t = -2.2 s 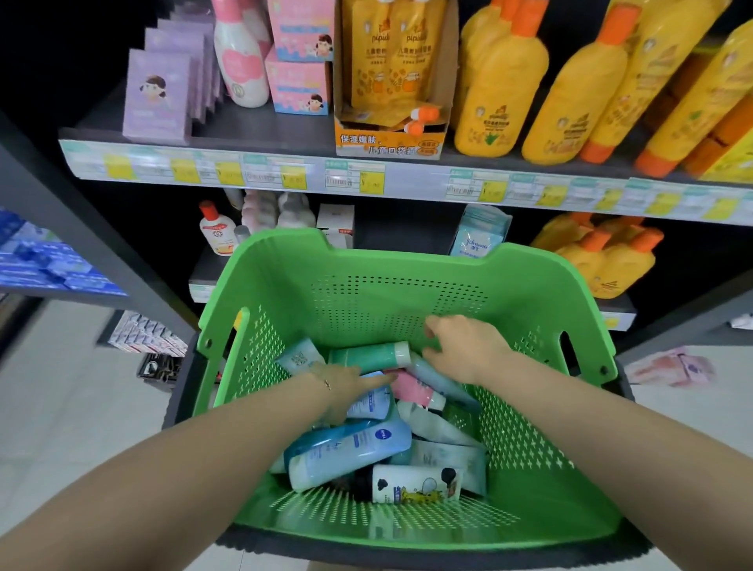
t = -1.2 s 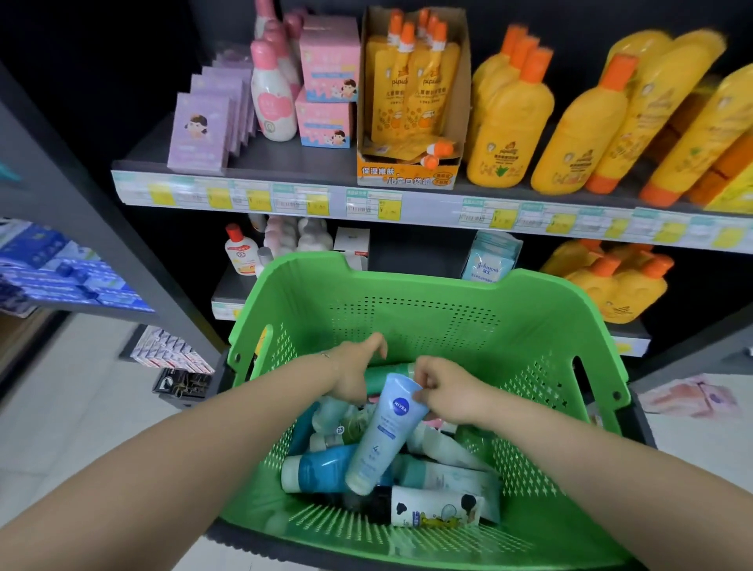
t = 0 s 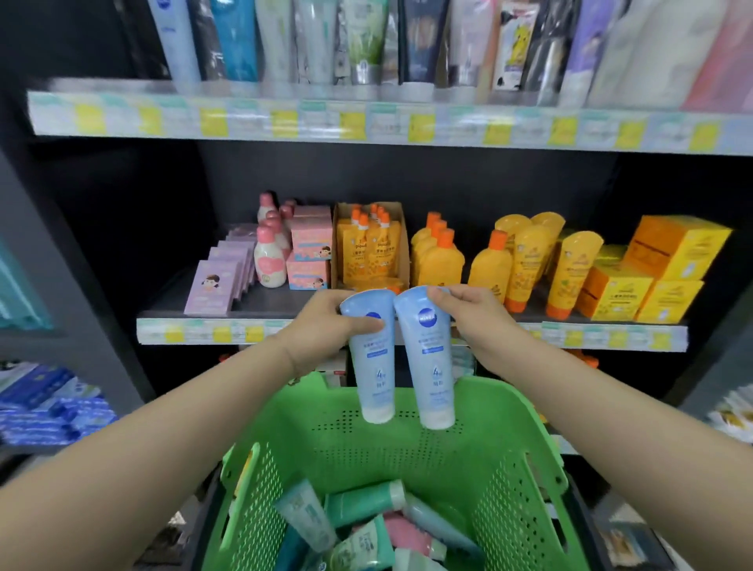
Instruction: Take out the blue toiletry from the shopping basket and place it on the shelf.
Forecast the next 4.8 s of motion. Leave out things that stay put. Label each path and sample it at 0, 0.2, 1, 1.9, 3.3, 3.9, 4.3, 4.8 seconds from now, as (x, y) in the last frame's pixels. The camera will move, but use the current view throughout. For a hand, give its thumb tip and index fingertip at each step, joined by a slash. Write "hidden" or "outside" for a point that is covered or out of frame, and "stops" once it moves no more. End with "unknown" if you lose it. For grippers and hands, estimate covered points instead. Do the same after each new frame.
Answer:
light blue Nivea tube: (427, 356) (425, 311) (396, 212) (312, 13) outside (195, 7) (197, 14) (179, 14)
light blue Nivea tube: (373, 356) (371, 312) (322, 220) (242, 33) (152, 13) (170, 32) (170, 36) (159, 38)
left hand: (378, 323)/(382, 313) (376, 279)/(361, 268) (332, 168)/(335, 154) outside outside outside outside outside
right hand: (428, 285)/(421, 305) (433, 242)/(422, 255) (401, 133)/(395, 150) outside outside outside outside outside

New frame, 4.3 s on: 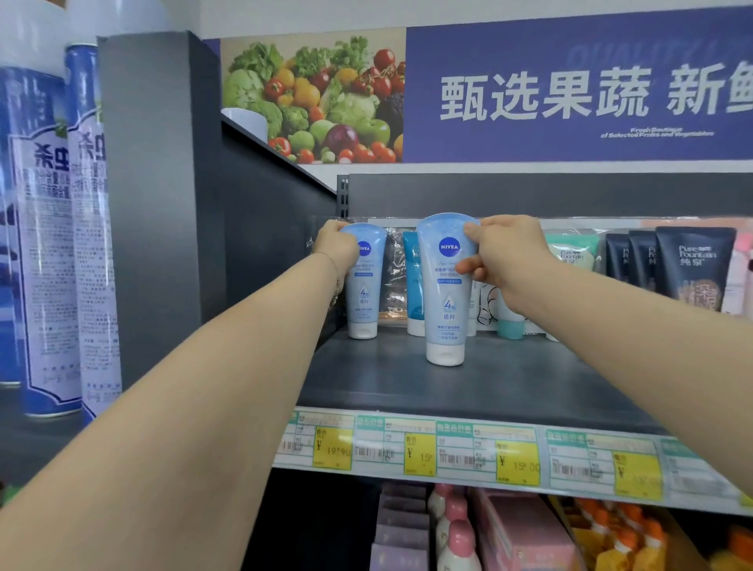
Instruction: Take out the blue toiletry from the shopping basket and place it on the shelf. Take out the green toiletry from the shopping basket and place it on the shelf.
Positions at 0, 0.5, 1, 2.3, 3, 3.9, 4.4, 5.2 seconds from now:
light blue Nivea tube: (447, 288) (417, 284) (367, 276) (367, 261) (385, 285) stops
left hand: (346, 243)/(357, 227) (355, 259)/(360, 232) (388, 321)/(351, 285) (386, 307)/(378, 298) (653, 393)/(613, 368) outside outside outside
right hand: (469, 224)/(465, 225) (439, 223)/(436, 224) (395, 226)/(388, 230) (431, 300)/(436, 297) (686, 341)/(712, 355) outside outside unknown

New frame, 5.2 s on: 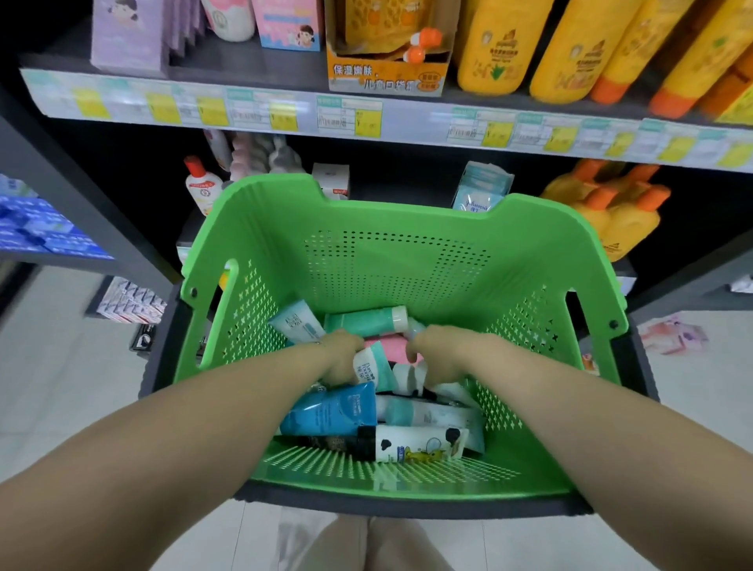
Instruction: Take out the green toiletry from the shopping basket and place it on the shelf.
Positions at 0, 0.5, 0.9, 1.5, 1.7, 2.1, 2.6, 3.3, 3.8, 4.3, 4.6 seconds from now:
green Pure Fountain tube with white cap: (367, 369) (349, 338) (367, 325) (348, 334) (345, 336) (355, 322) (369, 274) (418, 25) hidden hidden hidden
slim pale green and white tube: (438, 385) (411, 301) (418, 324) (418, 374) (425, 369) (414, 338) (445, 271) (613, 10) hidden hidden hidden
left hand: (360, 379)/(363, 354) (358, 325)/(343, 294) (369, 307)/(363, 304) (362, 318)/(353, 305) (358, 319)/(352, 301) (368, 312)/(361, 287) (371, 257)/(365, 229) (405, 3)/outside outside unknown
right hand: (432, 372)/(410, 353) (429, 278)/(438, 268) (433, 328)/(425, 311) (384, 374)/(422, 358) (377, 361)/(402, 344) (408, 336)/(404, 313) (438, 265)/(446, 240) (542, 14)/outside outside unknown

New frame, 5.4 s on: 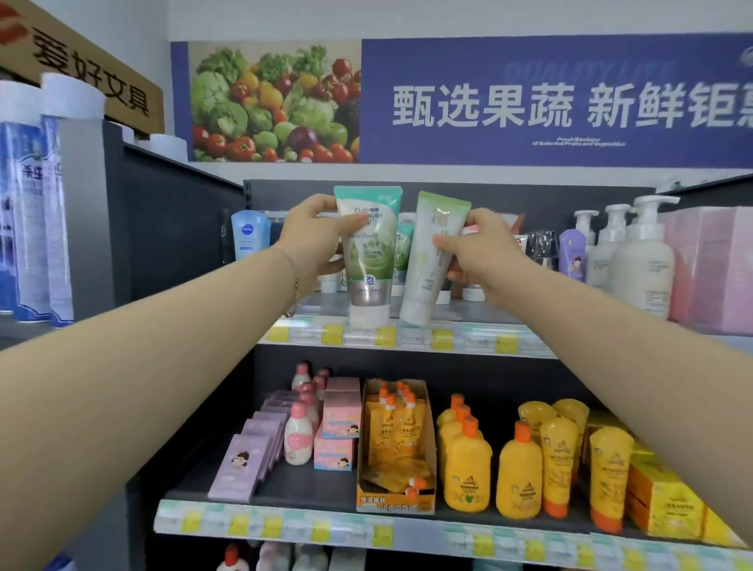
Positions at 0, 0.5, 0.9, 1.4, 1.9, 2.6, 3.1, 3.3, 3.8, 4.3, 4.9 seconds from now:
green Pure Fountain tube with white cap: (368, 255) (325, 230) (305, 240) (293, 246) (297, 246) (298, 252) (337, 252) (353, 251) (388, 248) (395, 259) (393, 258)
slim pale green and white tube: (431, 259) (387, 246) (345, 251) (337, 250) (333, 259) (326, 247) stops
left hand: (365, 215)/(356, 209) (320, 196)/(312, 189) (299, 208)/(294, 203) (285, 217)/(282, 210) (289, 217)/(284, 211) (292, 222)/(288, 217) (332, 221)/(325, 216) (351, 218)/(332, 218) (371, 247)/(379, 218) (376, 262)/(389, 228) (384, 264)/(384, 250)
right hand: (435, 233)/(449, 221) (388, 226)/(400, 216) (344, 232)/(353, 223) (335, 233)/(345, 227) (331, 243)/(343, 239) (328, 252)/(339, 245) (336, 258)/(344, 247) (355, 256)/(355, 252) (396, 251)/(390, 243) (399, 264)/(392, 256) (394, 271)/(382, 263)

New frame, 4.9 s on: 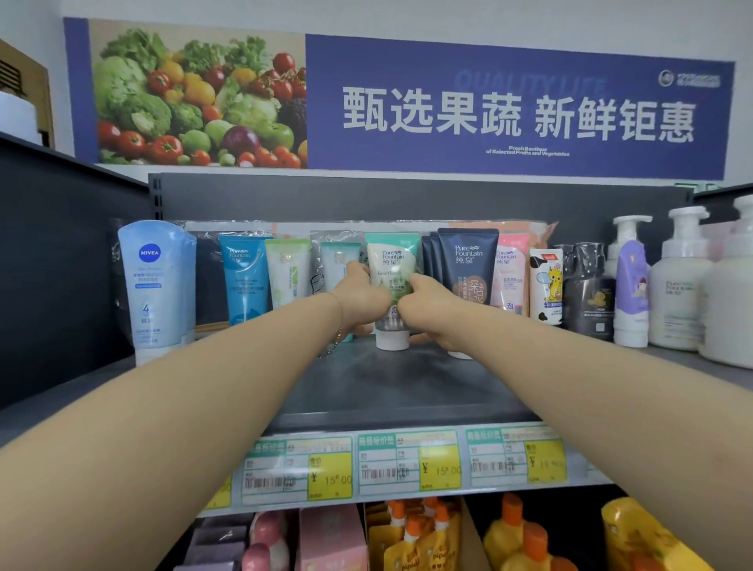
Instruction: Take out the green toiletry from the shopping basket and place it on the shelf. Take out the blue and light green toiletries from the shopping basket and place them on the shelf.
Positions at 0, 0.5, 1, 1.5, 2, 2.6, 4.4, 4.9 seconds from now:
left hand: (381, 300)/(377, 278) (376, 304)/(371, 286) (375, 320)/(378, 314) (381, 325)/(387, 317) (414, 378)/(411, 380) outside unknown
right hand: (400, 312)/(382, 300) (404, 306)/(401, 305) (405, 326)/(399, 320) (407, 319)/(414, 327) (448, 392)/(440, 372) outside outside unknown

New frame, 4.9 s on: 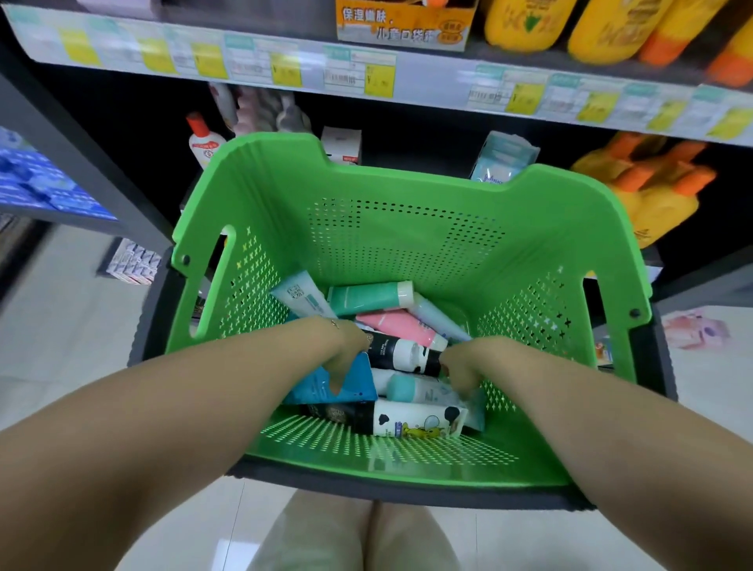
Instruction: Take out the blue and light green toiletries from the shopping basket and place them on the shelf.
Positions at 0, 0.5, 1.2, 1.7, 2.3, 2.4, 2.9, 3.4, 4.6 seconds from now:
bright blue tube with white cap: (328, 381) (323, 377) (354, 331) (330, 321) (344, 263) (350, 249) (352, 131) outside hidden
pale mint tube with teal cap: (433, 393) (438, 393) (396, 348) (364, 339) (404, 260) (409, 239) (454, 117) outside hidden

